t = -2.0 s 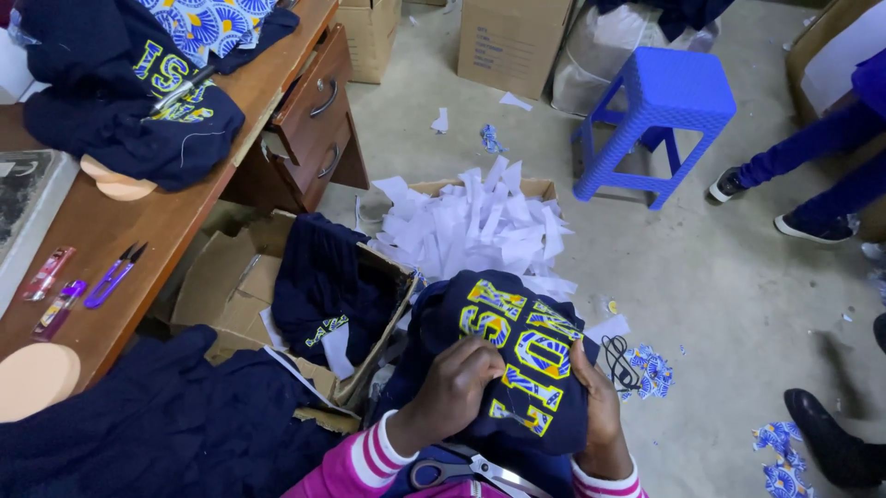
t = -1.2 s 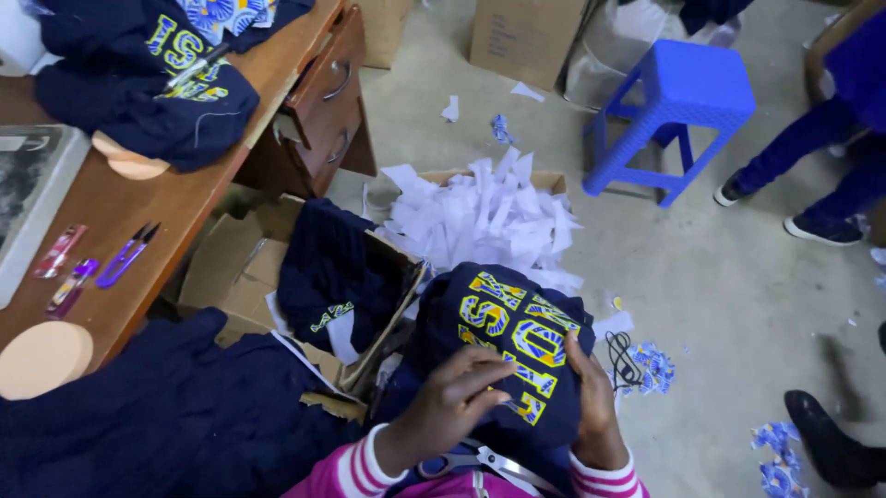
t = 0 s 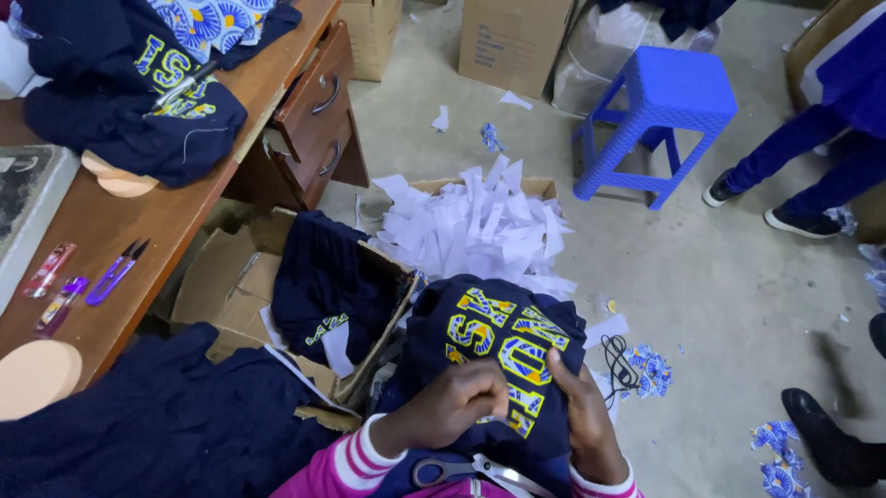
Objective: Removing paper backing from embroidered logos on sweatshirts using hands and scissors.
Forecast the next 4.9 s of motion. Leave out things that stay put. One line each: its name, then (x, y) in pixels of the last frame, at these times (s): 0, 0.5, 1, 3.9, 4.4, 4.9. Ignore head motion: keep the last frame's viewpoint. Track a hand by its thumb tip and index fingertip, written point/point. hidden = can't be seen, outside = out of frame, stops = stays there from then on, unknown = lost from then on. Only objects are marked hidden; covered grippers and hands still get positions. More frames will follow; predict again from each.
navy sweatshirt with ISK LIONS lettering: (501, 353) (500, 365) (497, 367) (490, 372) (503, 376) (504, 366)
purple thread snips: (116, 273) (116, 273) (116, 273) hidden (454, 374) (506, 389)
left hand: (504, 402)/(496, 416) (490, 369)/(493, 371) (495, 370)/(498, 377) (159, 294)/(154, 269) (473, 376)/(476, 343) (515, 405)/(519, 371)
right hand: (549, 350)/(529, 335) (530, 385)/(528, 352) (519, 397)/(521, 360) (533, 395)/(532, 367) (544, 402)/(548, 377) (547, 378)/(537, 356)

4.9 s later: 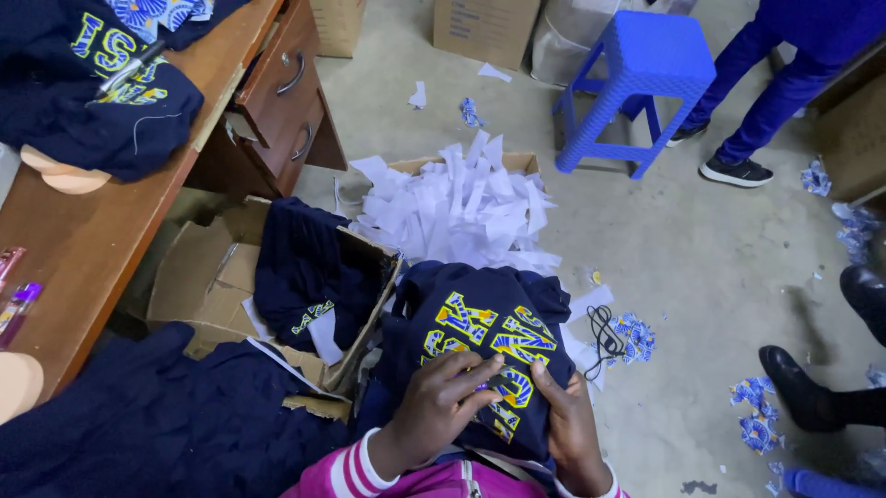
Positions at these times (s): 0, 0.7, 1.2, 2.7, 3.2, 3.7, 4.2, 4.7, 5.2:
navy sweatshirt with ISK LIONS lettering: (487, 353) (485, 355) (485, 358) (493, 347) (492, 345) (489, 347) (490, 346) (476, 370) (471, 379)
purple thread snips: (485, 385) (505, 385) (511, 391) (515, 402) (520, 401) (517, 401) (512, 399) (474, 420) (475, 402)
left hand: (499, 391)/(502, 358) (505, 394)/(509, 370) (510, 402)/(521, 379) (513, 411)/(514, 381) (516, 413)/(514, 383) (516, 410)/(518, 387) (507, 402)/(509, 379) (491, 443)/(508, 434) (483, 391)/(512, 374)
right hand: (531, 362)/(520, 340) (549, 353)/(521, 344) (542, 358)/(519, 349) (560, 345)/(532, 336) (564, 343)/(536, 331) (560, 345)/(531, 334) (561, 350)/(536, 334) (515, 407)/(508, 362) (547, 364)/(506, 355)

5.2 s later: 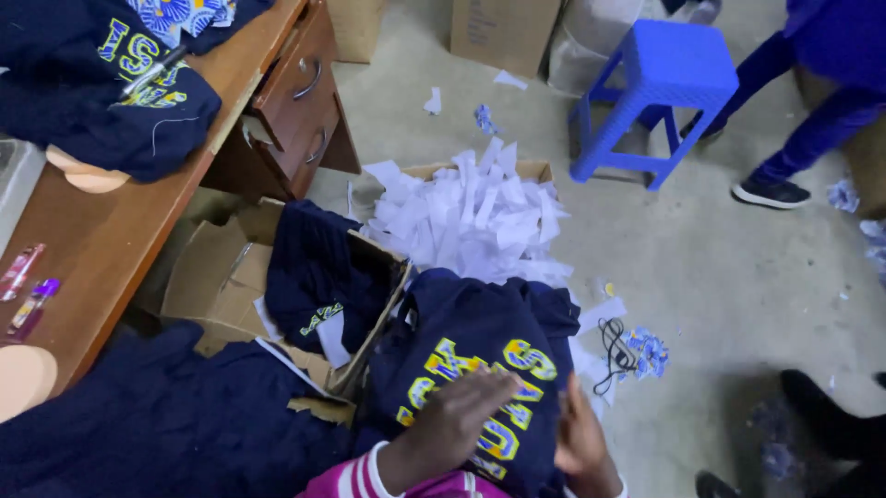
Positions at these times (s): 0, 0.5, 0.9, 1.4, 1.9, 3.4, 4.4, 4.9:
purple thread snips: (476, 417) (478, 402) (480, 404) (483, 406) (485, 404) (507, 400) (510, 397) (511, 406)
left hand: (489, 403)/(518, 387) (487, 408)/(484, 353) (499, 408)/(488, 363) (501, 407)/(492, 382) (499, 403)/(495, 381) (507, 406)/(514, 384) (505, 400)/(517, 385) (506, 409)/(519, 391)
right hand: (555, 377)/(514, 366) (547, 396)/(546, 367) (553, 380)/(550, 353) (552, 386)/(548, 355) (553, 391)/(553, 361) (548, 393)/(540, 362) (564, 381)/(538, 364) (573, 371)/(541, 363)

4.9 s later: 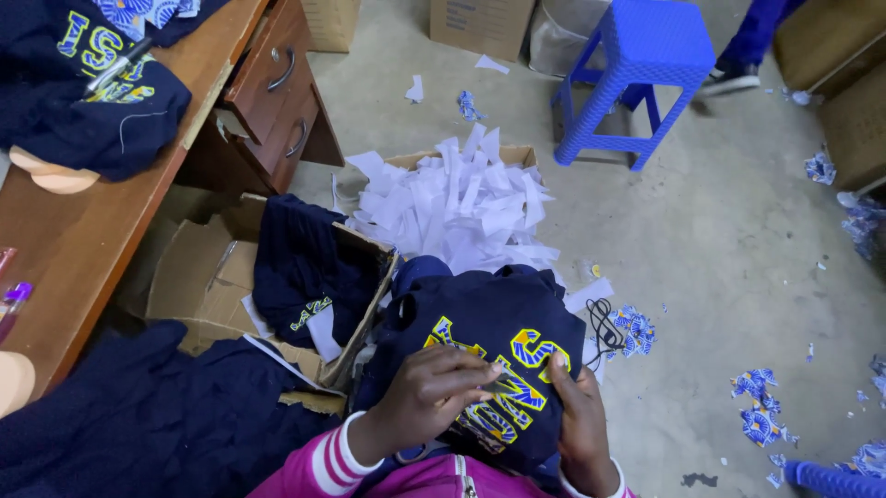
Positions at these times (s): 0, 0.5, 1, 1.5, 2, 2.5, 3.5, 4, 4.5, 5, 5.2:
navy sweatshirt with ISK LIONS lettering: (475, 372) (480, 367) (478, 368) (479, 369) (505, 360) (496, 361) (506, 321) (489, 322) (504, 314) (485, 308) (489, 311)
purple thread snips: (493, 386) (497, 396) (493, 393) (495, 389) (409, 325) (421, 323) (443, 320) (447, 349) (435, 360) (436, 356) (442, 355)
left hand: (488, 389)/(500, 370) (493, 401)/(503, 382) (490, 395)/(498, 375) (488, 390)/(499, 378) (439, 329)/(429, 324) (424, 464)/(471, 466) (460, 334)/(475, 318) (482, 361)/(467, 340) (462, 361)/(457, 367) (456, 360)/(484, 356) (443, 352)/(460, 339)
right hand: (553, 350)/(523, 344) (554, 341)/(524, 337) (553, 344)/(525, 335) (553, 347)/(532, 335) (578, 382)/(531, 352) (540, 359)/(518, 350) (604, 345)/(557, 322) (530, 347)/(507, 337) (579, 327)/(540, 309) (517, 352)/(502, 339) (530, 356)/(510, 345)

